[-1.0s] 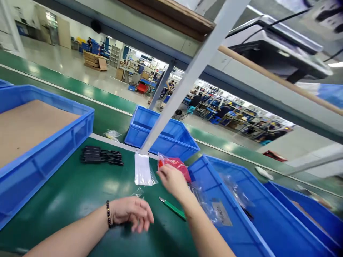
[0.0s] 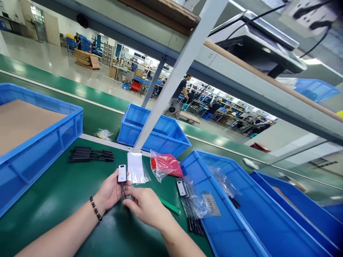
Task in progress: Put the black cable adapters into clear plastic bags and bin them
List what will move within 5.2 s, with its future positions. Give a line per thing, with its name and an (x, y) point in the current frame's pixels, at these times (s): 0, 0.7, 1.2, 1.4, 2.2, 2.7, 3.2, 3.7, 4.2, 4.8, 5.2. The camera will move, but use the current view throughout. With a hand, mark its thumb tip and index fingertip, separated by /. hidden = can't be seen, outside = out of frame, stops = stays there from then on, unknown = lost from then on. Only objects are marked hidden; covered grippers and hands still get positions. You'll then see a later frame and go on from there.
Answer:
green utility knife: (169, 206) (156, 172) hidden hidden hidden (144, 187) (160, 195) (179, 206) stops
black cable adapter with white face: (123, 180) (129, 192) (129, 192) (129, 192) (130, 192) (122, 183) (122, 174) (124, 176) (125, 177) (127, 177) (127, 184)
left hand: (121, 169)/(130, 174) (129, 176)/(137, 183) (131, 178)/(135, 183) (131, 178)/(136, 182) (132, 179)/(136, 182) (125, 172)/(126, 174) (127, 175)/(127, 173) (129, 177)/(128, 177) (130, 178)/(129, 179) (131, 179)/(130, 178) (132, 187)/(131, 186)
right hand: (132, 192)/(132, 195) (155, 177)/(151, 175) (141, 177)/(140, 183) (140, 177)/(140, 182) (139, 176)/(139, 187) (137, 188)/(143, 194) (147, 180)/(147, 183) (140, 176)/(140, 177) (140, 174)/(137, 173) (136, 174)/(134, 178) (138, 174)/(136, 176)

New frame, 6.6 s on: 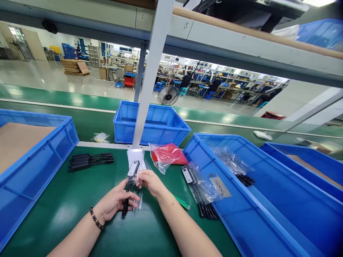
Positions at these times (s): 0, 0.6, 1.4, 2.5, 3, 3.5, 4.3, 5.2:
green utility knife: (181, 202) (181, 202) (181, 202) (181, 202) (181, 202) (181, 202) (181, 202) (137, 179)
black cable adapter with white face: (130, 178) (136, 177) (133, 197) (188, 184) stops
black cable adapter with white face: hidden hidden hidden hidden hidden (92, 166) (119, 195) (127, 197)
clear plastic bag: (136, 173) (139, 177) (138, 196) (195, 189) (193, 192) stops
left hand: (132, 189)/(134, 180) (137, 197)/(139, 184) (140, 203)/(138, 201) (136, 193)/(140, 195) (137, 198)/(139, 199) (136, 219)/(138, 225) (116, 176)/(127, 182) (127, 181)/(134, 190)
right hand: (137, 175)/(137, 180) (142, 182)/(145, 187) (140, 173)/(143, 183) (189, 175)/(191, 179) (178, 165)/(182, 165) (99, 169)/(100, 167) (150, 181)/(151, 184) (142, 182)/(138, 183)

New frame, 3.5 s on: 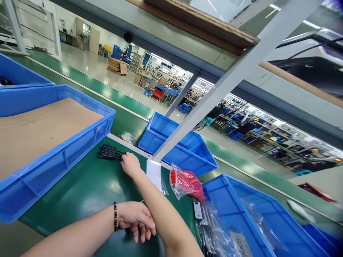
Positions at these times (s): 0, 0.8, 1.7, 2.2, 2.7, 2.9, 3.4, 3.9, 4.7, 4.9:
green utility knife: (191, 231) (191, 231) (162, 190) (159, 190) (174, 206) (181, 213) (202, 233) stops
black cable adapter with white face: (118, 156) (139, 195) (147, 202) (148, 204) (148, 204) (142, 193) (143, 185) (142, 184) (144, 186) (144, 186)
left hand: (155, 228)/(154, 235) (141, 177)/(148, 186) (151, 186)/(154, 198) (152, 188)/(155, 196) (152, 187)/(154, 197) (146, 180)/(147, 186) (147, 188)/(148, 182) (147, 186)/(147, 185) (148, 189)/(148, 188) (149, 189)/(148, 188)
right hand: (123, 162)/(124, 161) (172, 197)/(170, 200) (164, 195)/(158, 193) (162, 193)/(158, 197) (162, 196)/(161, 210) (157, 199)/(161, 210) (171, 197)/(173, 201) (160, 184)/(160, 187) (157, 184)/(158, 186) (157, 181)/(158, 186)

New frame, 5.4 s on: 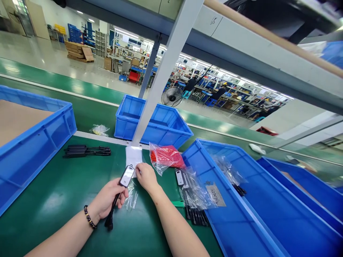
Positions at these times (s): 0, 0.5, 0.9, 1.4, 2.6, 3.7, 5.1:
black cable adapter with white face: (123, 185) (122, 186) (122, 181) (121, 181) (129, 178) (122, 187) (169, 197)
clear plastic bag: (134, 160) (134, 161) (131, 164) (128, 168) (136, 174) (129, 185) (178, 203)
left hand: (127, 187)/(127, 187) (127, 189)/(128, 186) (127, 183)/(122, 172) (126, 182)/(122, 171) (129, 186)/(127, 175) (133, 191)/(132, 188) (130, 188)/(134, 192)
right hand: (137, 169)/(137, 171) (134, 171)/(133, 171) (135, 172)/(129, 166) (127, 181)/(123, 178) (136, 177)/(138, 184) (126, 183)/(130, 188) (171, 189)/(174, 196)

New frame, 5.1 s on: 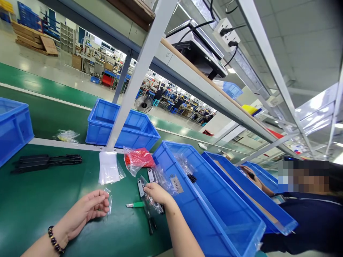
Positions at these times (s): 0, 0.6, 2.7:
black cable adapter with white face: (143, 197) (150, 184) hidden
clear plastic bag: (150, 199) (156, 189) hidden
left hand: (106, 195)/(110, 197) (107, 195)/(110, 199) (157, 165)/(155, 168)
right hand: (144, 189)/(147, 194) (152, 177)/(152, 179) (168, 191)/(172, 177)

